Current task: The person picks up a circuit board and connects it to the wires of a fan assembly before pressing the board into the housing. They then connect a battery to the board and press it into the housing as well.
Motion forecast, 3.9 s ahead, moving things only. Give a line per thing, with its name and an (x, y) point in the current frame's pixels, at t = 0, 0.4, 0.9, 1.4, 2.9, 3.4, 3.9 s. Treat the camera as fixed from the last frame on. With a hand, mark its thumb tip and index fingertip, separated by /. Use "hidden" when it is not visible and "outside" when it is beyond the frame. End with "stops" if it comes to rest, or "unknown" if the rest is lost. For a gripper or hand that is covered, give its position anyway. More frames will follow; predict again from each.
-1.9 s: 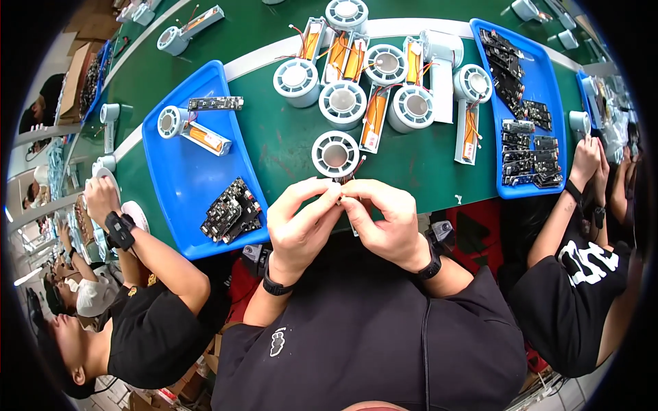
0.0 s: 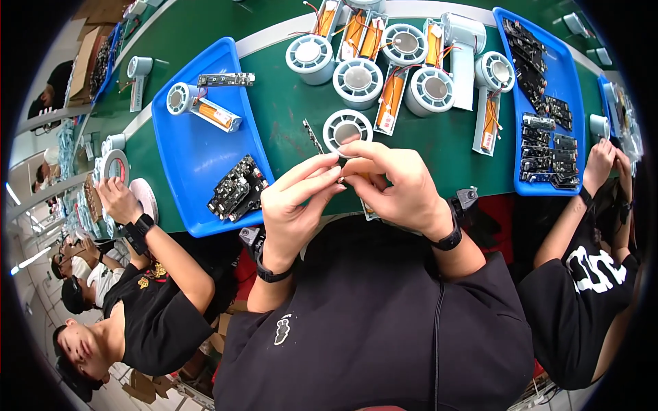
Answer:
light blue fan assembly with battery: (351, 147) (351, 147) (351, 147) (351, 147) (376, 175) (370, 167) (372, 167)
black circuit board: (319, 147) (307, 147) (312, 147) (376, 190) (397, 170) stops
left hand: (337, 184)/(339, 167) (335, 183)/(339, 170) (337, 184)/(340, 168) (363, 203)/(365, 162) (381, 175)/(378, 171) (372, 171)/(373, 165) (367, 169)/(369, 162)
right hand: (356, 178)/(345, 149) (358, 186)/(357, 135) (361, 191)/(360, 137) (364, 204)/(377, 188) (402, 178)/(405, 168) (396, 182)/(407, 170) (392, 184)/(406, 171)

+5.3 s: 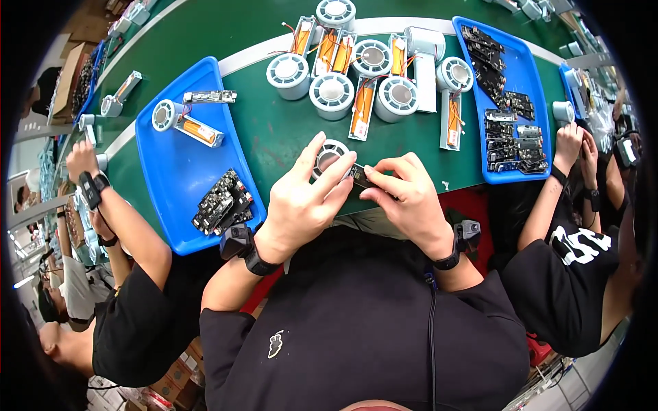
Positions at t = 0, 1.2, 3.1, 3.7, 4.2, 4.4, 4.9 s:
light blue fan assembly with battery: (343, 167) outside outside stops
black circuit board: (365, 178) outside outside stops
light blue fan assembly with battery: (293, 62) (293, 62) (293, 62) (239, 108) (319, 152) stops
left hand: (339, 182)/(348, 176) (251, 12)/(253, 12) (249, 89)/(241, 54) (229, 142)/(232, 109) (289, 174)/(307, 153) (211, 196)/(204, 180) (203, 191)/(199, 190)
right hand: (368, 191)/(367, 168) (417, 173)/(389, 176) (399, 178)/(390, 186) (400, 173)/(391, 183) (409, 172)/(397, 182) (412, 168)/(399, 176) (389, 174)/(382, 180)

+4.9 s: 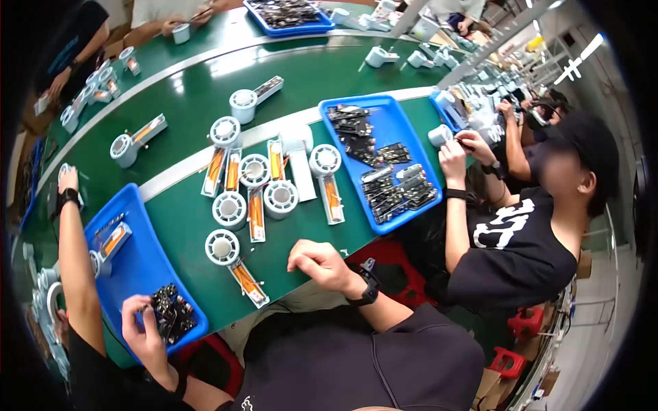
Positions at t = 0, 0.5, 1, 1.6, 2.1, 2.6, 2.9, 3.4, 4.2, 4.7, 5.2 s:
black circuit board: (156, 308) (207, 297) (216, 296) (231, 285) (234, 296) (234, 296) (216, 284) (223, 284) (228, 280) (236, 280) (234, 282)
left hand: (152, 307)/(148, 306) (224, 330)/(206, 306) (226, 298)/(206, 271) (235, 291)/(231, 272) (241, 291)/(231, 271) (242, 296)/(238, 276) (224, 289)/(217, 264) (230, 291)/(223, 267) (237, 286)/(229, 260) (241, 289)/(233, 264) (241, 290)/(232, 269)
right hand: (295, 261)/(292, 267) (266, 279)/(255, 273) (264, 281)/(251, 278) (245, 277)/(236, 274) (242, 278)/(236, 273) (248, 274)/(241, 259) (251, 261)/(240, 243) (245, 271)/(232, 258) (240, 265)/(237, 263) (243, 269)/(238, 266) (247, 275)/(236, 272)

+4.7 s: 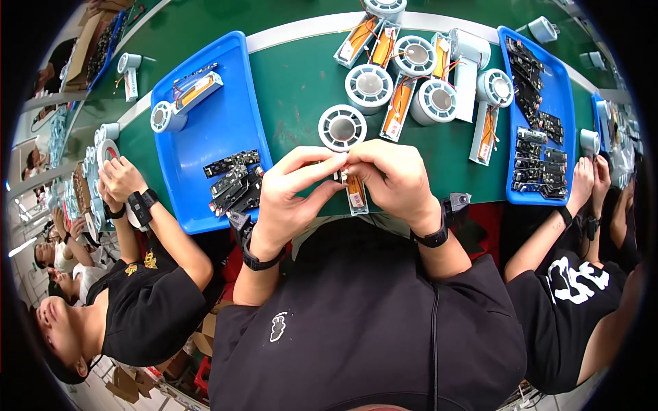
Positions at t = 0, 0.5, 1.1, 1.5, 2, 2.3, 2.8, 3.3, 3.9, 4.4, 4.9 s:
light blue fan assembly with battery: (345, 143) (345, 143) (345, 143) (352, 153) (337, 155) (342, 152) stops
black circuit board: (337, 176) (333, 177) (340, 177) (326, 179) (325, 183) (323, 182) (335, 179) (335, 174) (320, 146) (314, 140) (314, 148)
left hand: (337, 187)/(344, 156) (336, 189)/(339, 162) (342, 183)/(348, 162) (336, 185)/(344, 165) (336, 194)/(351, 180) (334, 192)/(346, 178) (324, 187)/(338, 165) stops
right hand: (351, 166)/(348, 161) (352, 174)/(342, 166) (348, 183)/(344, 169) (364, 167)/(372, 159) (350, 154)/(355, 148) (349, 166)/(355, 158) (352, 168)/(351, 162) (356, 169)/(345, 161) (353, 168)/(348, 163) (352, 171)/(353, 153) (353, 183)/(349, 137)

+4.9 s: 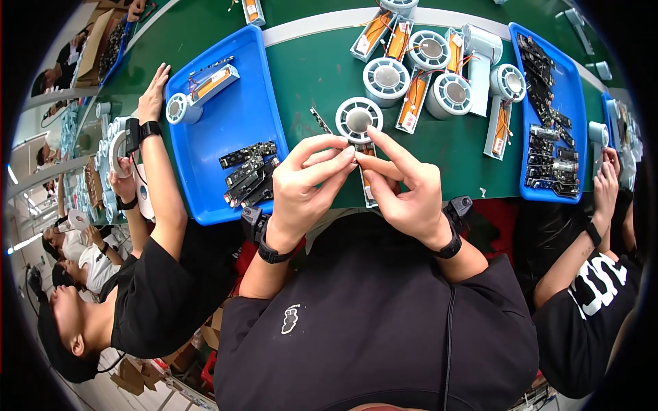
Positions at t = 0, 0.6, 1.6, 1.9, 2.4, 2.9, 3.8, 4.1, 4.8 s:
light blue fan assembly with battery: (362, 141) (362, 141) (413, 169) (410, 169) (410, 163) (411, 158) (406, 158) (403, 159) (394, 157)
black circuit board: (334, 137) (333, 146) (438, 161) (430, 169) (415, 169) (427, 175) stops
right hand: (372, 173)/(369, 127) (391, 175)/(389, 143) (429, 166)/(434, 161) (424, 182)/(418, 156) (410, 181)/(405, 159) (411, 180)/(411, 156) (411, 181)/(414, 156) (409, 178)/(415, 153) (416, 180)/(427, 157)

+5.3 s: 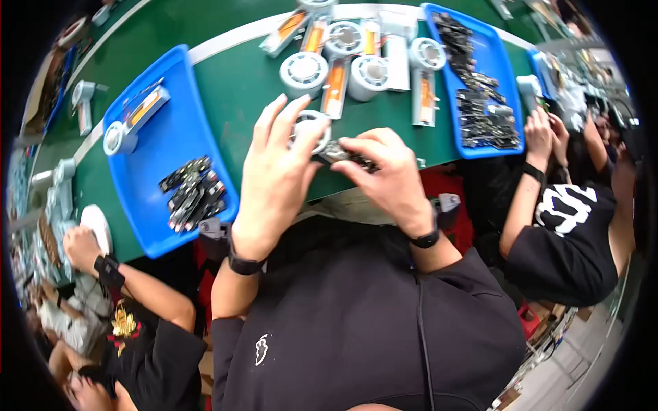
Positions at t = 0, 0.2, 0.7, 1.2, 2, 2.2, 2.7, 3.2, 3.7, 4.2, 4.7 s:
light blue fan assembly with battery: (324, 142) (316, 148) (316, 146) (335, 150) (349, 162) (324, 34) outside outside outside hidden hidden
black circuit board: (350, 156) (334, 154) (335, 156) (357, 161) (375, 164) (371, 29) outside outside outside hidden hidden
light blue fan assembly with battery: outside outside outside outside outside outside outside outside outside (389, 161) (331, 204)
left hand: (302, 158)/(314, 125) (296, 158)/(297, 136) (308, 164)/(307, 161) (316, 164)/(320, 163) (308, 164)/(316, 159) (253, 73)/(258, 66) outside (461, 2)/outside outside (395, 235)/(390, 221) (348, 247)/(340, 238)
right hand: (336, 167)/(341, 144) (315, 175)/(319, 153) (333, 170)/(321, 147) (340, 164)/(328, 152) (361, 143)/(336, 137) (381, 133)/(343, 128) (351, 142)/(340, 118) (349, 158)/(336, 139) (362, 150)/(349, 139) (522, 373)/(507, 374) (537, 363)/(545, 368)

